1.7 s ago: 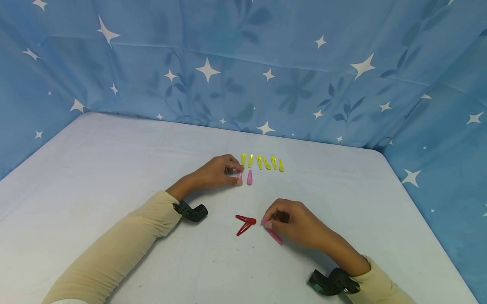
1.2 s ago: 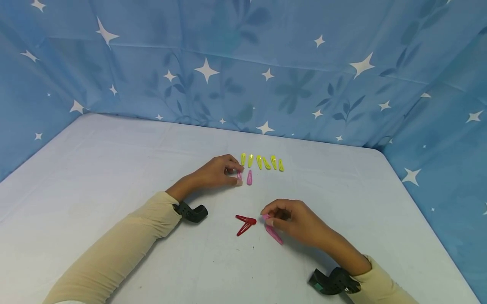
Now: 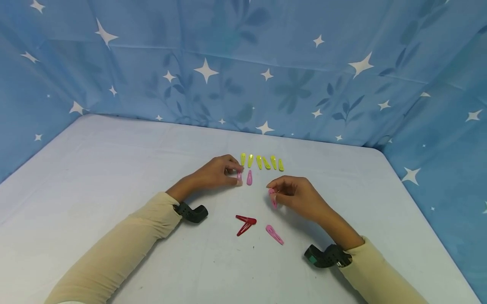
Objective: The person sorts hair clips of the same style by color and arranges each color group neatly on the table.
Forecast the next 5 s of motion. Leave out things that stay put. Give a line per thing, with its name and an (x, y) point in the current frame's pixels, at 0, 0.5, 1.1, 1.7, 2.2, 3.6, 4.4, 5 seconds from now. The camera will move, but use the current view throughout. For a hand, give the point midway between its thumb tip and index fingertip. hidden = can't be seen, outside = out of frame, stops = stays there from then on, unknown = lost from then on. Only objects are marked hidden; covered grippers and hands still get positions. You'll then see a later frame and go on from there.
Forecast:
pink hair clip: (272, 198) (271, 191) (267, 184) (262, 178) stops
right hand: (273, 194) (273, 187) (268, 179) (266, 173) (264, 173) (269, 172) (274, 185) (278, 198)

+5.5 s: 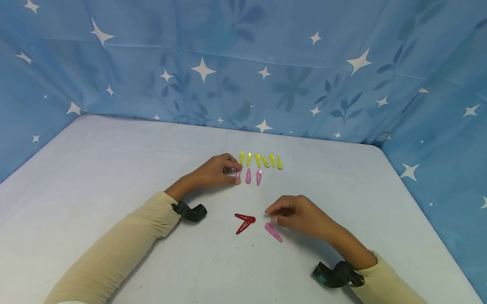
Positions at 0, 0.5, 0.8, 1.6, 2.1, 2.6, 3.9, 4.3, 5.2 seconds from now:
pink hair clip: (273, 232) (273, 232) (273, 231) (272, 224) (271, 225) (274, 216) (272, 188) (266, 182) (267, 177)
right hand: (273, 219) (268, 228) (269, 231) (271, 223) (270, 223) (273, 213) (273, 183) (268, 177) (271, 173)

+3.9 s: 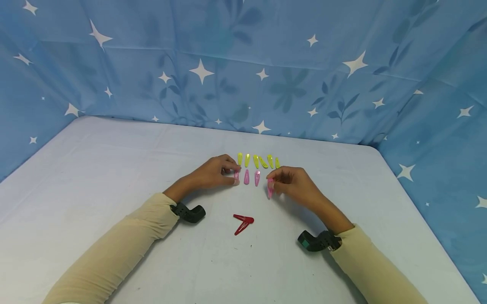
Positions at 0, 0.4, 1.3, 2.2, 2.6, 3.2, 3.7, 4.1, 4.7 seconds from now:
pink hair clip: (270, 188) (265, 182) (265, 178) stops
left hand: (243, 176) (243, 176) (243, 176) (244, 175) (246, 176) (247, 178) (247, 180) (248, 194) (246, 217)
right hand: (272, 183) (266, 178) (269, 174) (270, 170) (274, 179) (267, 195) (261, 203) (253, 215) (251, 222)

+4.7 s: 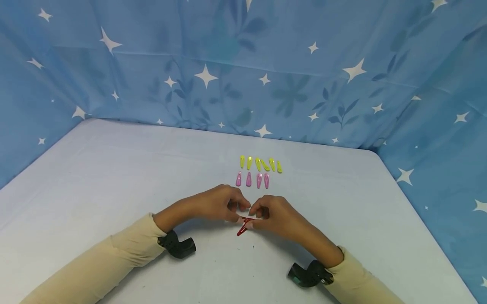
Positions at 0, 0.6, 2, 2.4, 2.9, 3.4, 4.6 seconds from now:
red hair clip: (246, 219) (245, 218) (239, 194) (238, 188) (235, 194) (235, 192) (233, 196)
red hair clip: (243, 228) (245, 230) (257, 210) (256, 203) (252, 199) stops
left hand: (249, 217) (249, 220) (242, 197) (242, 191) (242, 190) (240, 189) (242, 199)
right hand: (253, 222) (254, 223) (256, 201) (255, 196) (253, 191) (253, 190) (257, 192)

